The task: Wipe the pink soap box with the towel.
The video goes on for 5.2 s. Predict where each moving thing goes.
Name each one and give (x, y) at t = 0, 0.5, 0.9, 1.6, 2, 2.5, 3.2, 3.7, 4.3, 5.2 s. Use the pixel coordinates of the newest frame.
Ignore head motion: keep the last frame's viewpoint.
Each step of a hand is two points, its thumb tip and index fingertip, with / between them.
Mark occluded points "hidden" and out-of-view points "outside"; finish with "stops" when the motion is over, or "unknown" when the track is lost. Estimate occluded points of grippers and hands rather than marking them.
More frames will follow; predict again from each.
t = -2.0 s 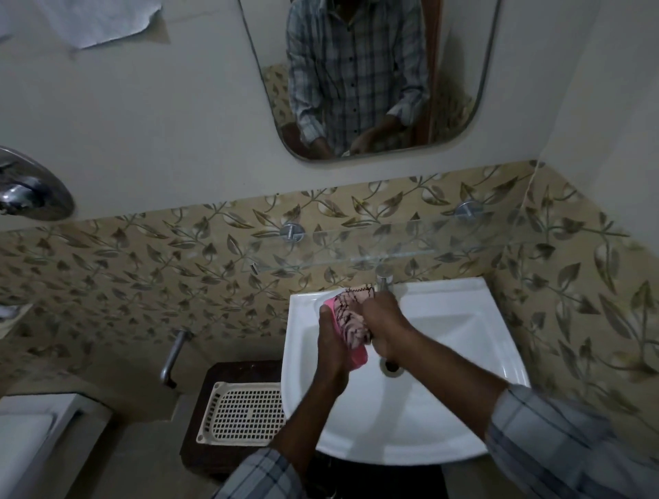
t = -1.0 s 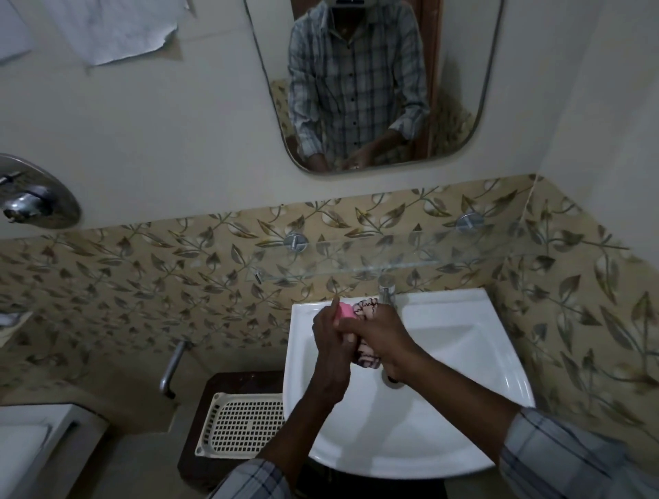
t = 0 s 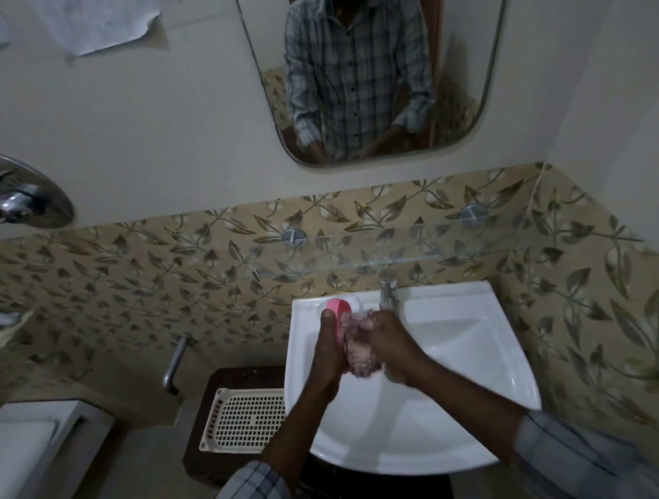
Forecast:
pink soap box base: (340, 324) (333, 335) (357, 346) (345, 341) (354, 337) (345, 341) (341, 364) (350, 335) (344, 342) (333, 321)
pink checkered towel: (358, 345) (350, 335) (365, 310) (367, 326) (364, 315) (360, 308) (341, 331) (356, 319) (358, 312) (358, 347)
left hand: (332, 312)/(360, 314) (319, 309)/(348, 318) (350, 334)/(358, 336) (346, 334)/(347, 328) (349, 328)/(354, 337) (345, 335)/(351, 333) (340, 347)/(341, 356) (351, 330)/(357, 335) (347, 335)/(350, 331) (321, 319)/(333, 322)
right hand: (353, 323)/(347, 328) (369, 341)/(347, 335) (360, 316)/(355, 298) (365, 334)/(357, 307) (376, 334)/(365, 304) (364, 325)/(355, 296) (345, 344)/(330, 317) (348, 319)/(342, 309) (360, 321)/(349, 310) (353, 318)/(348, 320)

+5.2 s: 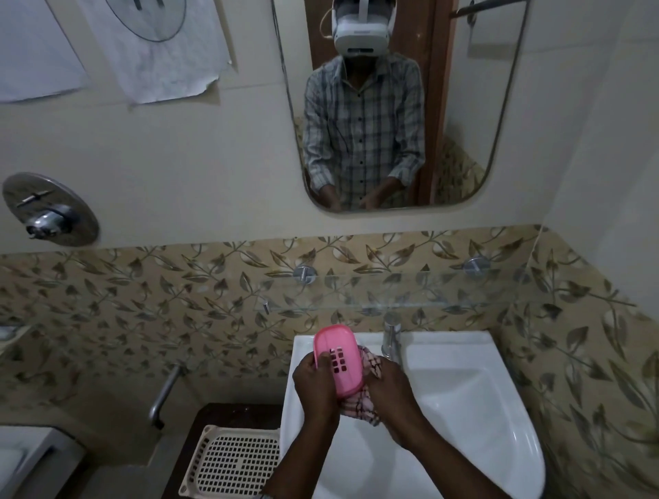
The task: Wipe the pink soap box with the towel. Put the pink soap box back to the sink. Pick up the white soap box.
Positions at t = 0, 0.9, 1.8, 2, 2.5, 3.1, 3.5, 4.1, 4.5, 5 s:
pink soap box base: (339, 361) (353, 382) (433, 347) stops
white soap box lid with pink pattern: (338, 347) (338, 347) (338, 347) (338, 347) (338, 347) (341, 347) (345, 372) (358, 378) (367, 383) (351, 388)
pink checkered towel: (364, 390) (380, 393) (362, 401) (365, 408) (384, 391) (422, 406) (428, 397) (440, 402) (441, 398) (441, 389)
left hand: (327, 358)/(339, 362) (348, 368)/(353, 370) (355, 401)/(362, 393) (359, 407)/(367, 399) (378, 392)/(382, 375) (340, 369)/(317, 336) (344, 396)/(333, 353) (359, 418)/(391, 374) (375, 401)/(354, 354) (359, 381)/(335, 363)
right hand: (360, 359)/(354, 361) (379, 343)/(377, 347) (441, 352)/(454, 355) (437, 353)/(457, 362) (394, 381)/(384, 395) (421, 402)/(415, 397) (429, 391)/(427, 385) (442, 393)/(438, 389) (442, 404)/(440, 387) (440, 382)/(442, 375)

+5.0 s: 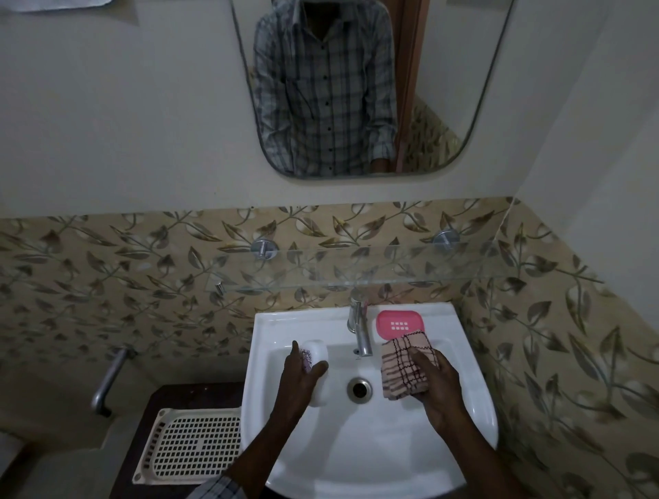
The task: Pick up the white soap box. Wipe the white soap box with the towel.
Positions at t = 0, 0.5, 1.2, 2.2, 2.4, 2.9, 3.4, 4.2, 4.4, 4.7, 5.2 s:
white soap box lid with pink pattern: (316, 369) (336, 358) (324, 351) (329, 350) (329, 347) (334, 338) (318, 345) (322, 362) (329, 362) (325, 360) (323, 348)
pink checkered towel: (408, 365) (409, 375) (337, 364) (351, 379) (357, 346) (342, 353) (359, 321) (342, 365) (342, 370) (332, 375) (342, 354)
left hand: (325, 362)/(300, 342) (347, 372)/(321, 330) (309, 318)/(329, 335) (314, 316)/(326, 322) (327, 330)/(324, 309) (328, 309)/(352, 324) (303, 325)/(328, 325) (316, 330)/(353, 342) (322, 337)/(356, 350) (316, 330)/(348, 347) (321, 316)/(343, 330)
right hand: (408, 359)/(409, 351) (406, 371)/(407, 364) (343, 379)/(326, 361) (340, 360)/(331, 351) (341, 334)/(338, 326) (334, 368)/(328, 332) (362, 314)/(346, 309) (361, 383)/(333, 357) (366, 380)/(332, 368) (343, 403)/(311, 379) (346, 370)/(337, 354)

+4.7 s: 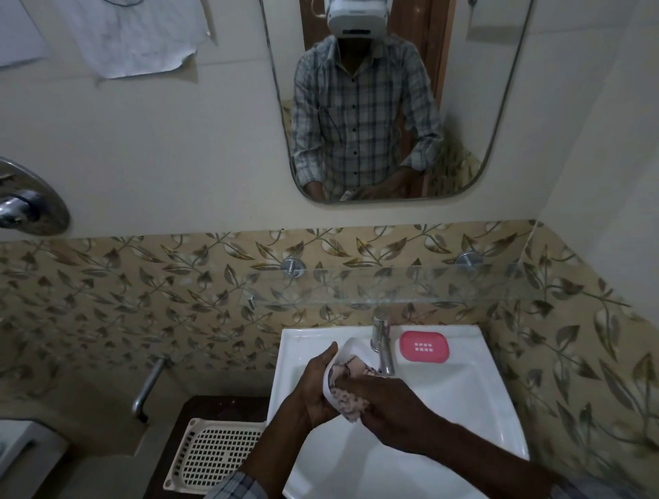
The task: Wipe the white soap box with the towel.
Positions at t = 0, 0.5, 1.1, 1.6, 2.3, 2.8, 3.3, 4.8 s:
white soap box lid with pink pattern: (347, 374) (345, 362) (350, 331) (363, 353) (357, 364) (352, 362) (366, 344) (365, 346)
pink checkered towel: (353, 388) (363, 369) (371, 318) (388, 341) (405, 339) (370, 352) (397, 352) (395, 346)
left hand: (339, 345)/(369, 363) (344, 332)/(365, 346) (322, 320)/(351, 329) (363, 353)/(357, 330) (363, 374)/(358, 360) (365, 370)/(368, 357) (364, 329)/(374, 331) (371, 343)/(379, 339)
right hand: (363, 416)/(333, 390) (367, 385)/(358, 369) (356, 340)/(355, 318) (370, 320)/(367, 324) (389, 336)/(390, 323) (370, 357)/(364, 330) (380, 344)/(380, 324) (357, 376)/(369, 343)

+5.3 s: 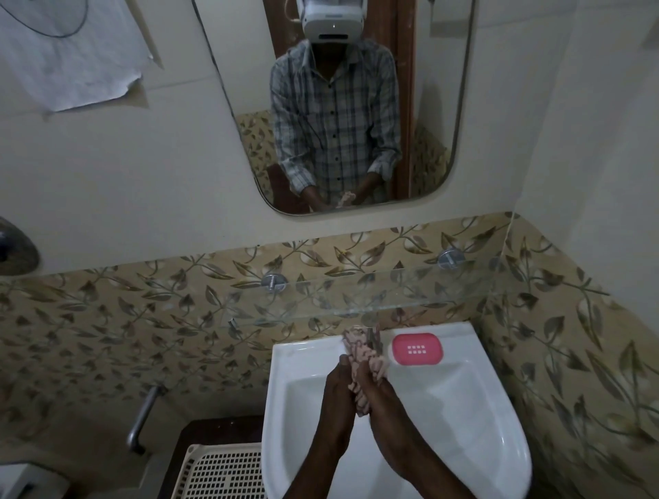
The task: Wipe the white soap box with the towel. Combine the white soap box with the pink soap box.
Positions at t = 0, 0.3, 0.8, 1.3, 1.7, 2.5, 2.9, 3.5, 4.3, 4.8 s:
pink soap box base: (417, 349) (417, 349) (417, 349) (417, 349) (417, 349) (417, 349) (420, 351) (403, 366) (379, 365) (385, 365)
white soap box lid with pink pattern: (354, 367) (357, 373) (338, 367) (274, 382) (293, 381) (352, 368) (347, 373) (361, 361) (364, 362) (371, 363)
pink checkered towel: (364, 365) (365, 349) (370, 380) (324, 342) (329, 349) (329, 355) stops
left hand: (358, 366)/(374, 376) (349, 368)/(366, 359) (311, 361)/(322, 351) (254, 392)/(262, 383) (274, 388)/(281, 380) (370, 387)/(345, 353) (366, 391)/(337, 365) (373, 359)/(368, 354) (375, 361)/(375, 349) (379, 363)/(376, 345)
right hand: (348, 368)/(338, 355) (370, 333)/(358, 338) (351, 370)/(346, 374) (333, 360)/(331, 334) (315, 365)/(324, 343) (412, 353)/(415, 359) (417, 365)/(422, 367) (411, 356)/(404, 354) (374, 357)/(369, 348) (380, 354)/(370, 350)

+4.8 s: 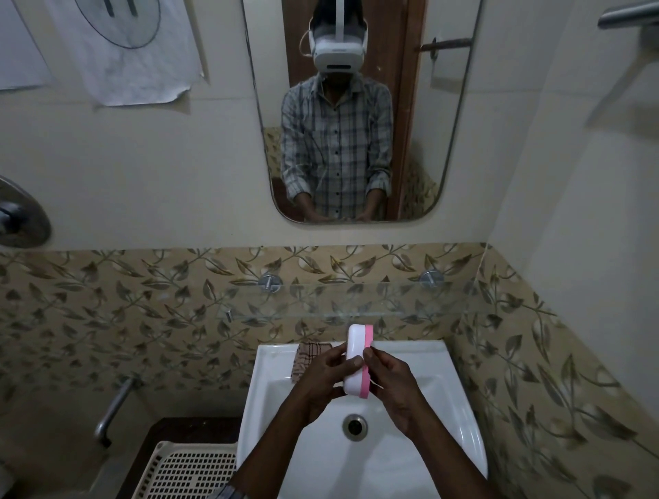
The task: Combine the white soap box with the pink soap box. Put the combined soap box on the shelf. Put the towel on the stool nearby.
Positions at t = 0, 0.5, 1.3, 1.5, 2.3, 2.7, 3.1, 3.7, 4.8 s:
pink soap box base: (368, 361) (364, 374) (355, 297) stops
white soap box lid with pink pattern: (355, 359) (355, 356) (354, 282) stops
pink checkered towel: (311, 360) (311, 360) (311, 360) (311, 360) (311, 360) (313, 358) (304, 359) (346, 365) (348, 372)
left hand: (363, 358)/(361, 344) (370, 381)/(359, 336) (338, 279)/(329, 278) (340, 279)/(330, 278) (268, 352)/(278, 351) (290, 408)/(295, 419) (278, 349)/(305, 355) (352, 352)/(356, 346) (306, 351)/(322, 363)
right hand: (365, 350)/(355, 348) (377, 337)/(365, 348) (369, 276)/(376, 278) (368, 278)/(378, 280) (326, 359)/(322, 348) (323, 396)/(317, 372) (316, 373)/(308, 356) (351, 351)/(335, 354) (387, 350)/(380, 357)

